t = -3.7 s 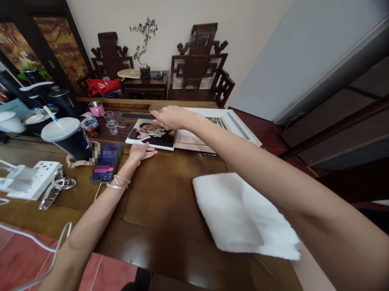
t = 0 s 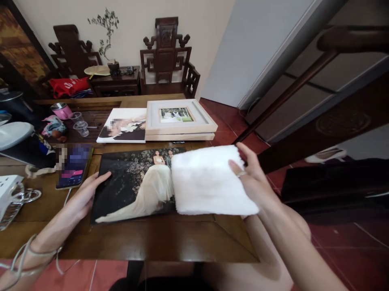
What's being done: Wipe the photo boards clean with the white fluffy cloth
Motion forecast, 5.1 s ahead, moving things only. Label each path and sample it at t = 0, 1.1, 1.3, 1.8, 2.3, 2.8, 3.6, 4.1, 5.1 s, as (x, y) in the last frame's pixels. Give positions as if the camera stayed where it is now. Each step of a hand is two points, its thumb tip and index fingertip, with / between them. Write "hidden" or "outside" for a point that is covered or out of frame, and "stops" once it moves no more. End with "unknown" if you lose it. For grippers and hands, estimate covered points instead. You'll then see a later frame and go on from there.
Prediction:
black wedding photo board: (152, 184) (156, 164) (154, 175) stops
white fluffy cloth: (210, 181) (198, 178) (198, 178) (204, 167) (200, 161) (195, 188) (188, 173) (184, 153) (195, 206)
left hand: (115, 174)/(114, 176) (138, 160)/(138, 159) (127, 169)/(125, 159) (133, 177)/(133, 160) (133, 178)/(136, 161) (132, 177)/(135, 161) (131, 176)/(130, 158) stops
right hand: (232, 157)/(238, 143) (135, 202)/(122, 194) (195, 214)/(182, 214) (217, 194)/(194, 184) (215, 179)/(197, 178) (197, 203)/(193, 214) (193, 187)/(180, 193) (191, 168)/(173, 166) (194, 220)/(195, 236)

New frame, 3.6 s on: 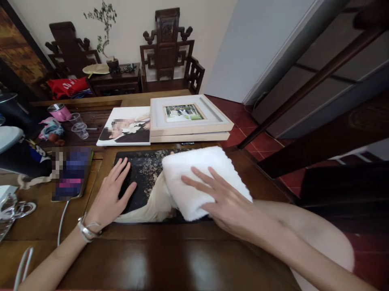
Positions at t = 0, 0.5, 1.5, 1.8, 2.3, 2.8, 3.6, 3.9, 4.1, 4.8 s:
white fluffy cloth: (203, 180) (198, 157) (217, 224) (197, 175) (213, 229) (196, 167) (188, 191) (179, 186) (171, 155) (164, 165)
right hand: (210, 197)/(194, 205) (207, 175)/(185, 172) (215, 241)/(217, 261) (201, 195)/(180, 194) (218, 257)/(198, 264) (201, 191)/(181, 187) (185, 221)/(171, 219) (180, 214)/(160, 211) (164, 174)/(151, 169) (160, 187)/(143, 180)

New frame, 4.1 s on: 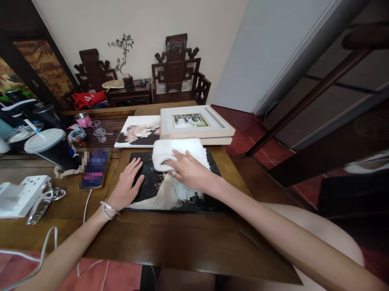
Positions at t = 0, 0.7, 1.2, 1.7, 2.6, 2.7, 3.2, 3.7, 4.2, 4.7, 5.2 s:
white fluffy cloth: (179, 154) (173, 162) (182, 205) (155, 184) (166, 155) (167, 152) (207, 186) (209, 174) (200, 153) (221, 219) (197, 152)
left hand: (144, 176)/(145, 162) (142, 175)/(144, 162) (141, 175)/(144, 162) (127, 166)/(134, 155) (143, 175)/(145, 167) (143, 175)/(146, 166) (146, 177)/(145, 164) stops
right hand: (173, 170)/(162, 166) (169, 181)/(155, 175) (183, 235)/(165, 232) (152, 212)/(141, 209) unknown

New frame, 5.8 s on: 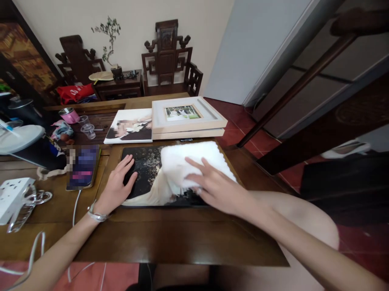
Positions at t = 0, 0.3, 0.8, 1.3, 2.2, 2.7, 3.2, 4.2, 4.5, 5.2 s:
white fluffy cloth: (194, 166) (192, 157) (187, 166) (189, 193) (188, 208) (168, 150) (170, 178) (167, 159) (149, 192) (137, 148)
left hand: (137, 172)/(137, 159) (137, 172)/(136, 160) (138, 172)/(137, 159) (137, 172)/(136, 159) (137, 174)/(137, 160) (135, 173)/(135, 158) (135, 173)/(135, 159) (132, 172)/(134, 157) (112, 164)/(122, 152) (136, 176)/(137, 164)
right hand: (199, 185)/(183, 185) (192, 176)/(178, 173) (191, 187)/(173, 186) (194, 223)/(176, 223) (191, 239)/(173, 241) (163, 167)/(152, 162) (170, 208)/(151, 201) (162, 177)/(149, 170) (150, 224)/(133, 220) (126, 153)/(121, 155)

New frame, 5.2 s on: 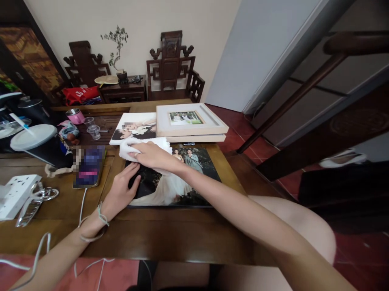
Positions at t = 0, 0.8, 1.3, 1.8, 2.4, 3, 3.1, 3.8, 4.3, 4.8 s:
white fluffy cloth: (143, 150) (204, 180) (202, 150) (212, 181) (210, 179) (188, 149) (190, 154) (182, 149) (191, 207) (173, 152)
right hand: (134, 154)/(128, 155) (214, 203)/(200, 204) (207, 164)/(202, 169) (226, 207)/(213, 210) (222, 204)/(206, 204) (187, 163)/(179, 165) (190, 170)/(178, 170) (178, 161)/(168, 161) (192, 237)/(172, 235) (168, 167)/(156, 164)

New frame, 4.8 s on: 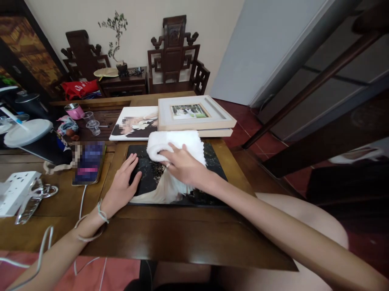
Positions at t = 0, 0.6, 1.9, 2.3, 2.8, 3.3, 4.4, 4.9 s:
white fluffy cloth: (175, 148) (171, 164) (157, 194) (178, 153) (163, 145) (210, 172) (216, 191) (202, 145)
left hand: (142, 172)/(141, 157) (139, 171)/(141, 157) (121, 162)/(129, 149) (142, 173)/(145, 162) (143, 173)/(146, 164) (143, 173)/(143, 160) stops
right hand: (170, 164)/(157, 160) (166, 187)/(150, 180) (160, 229)/(144, 223) (175, 167)/(162, 167) (158, 157)/(148, 157) (219, 196)/(205, 198) (235, 220)/(219, 226) (209, 161)/(199, 164)

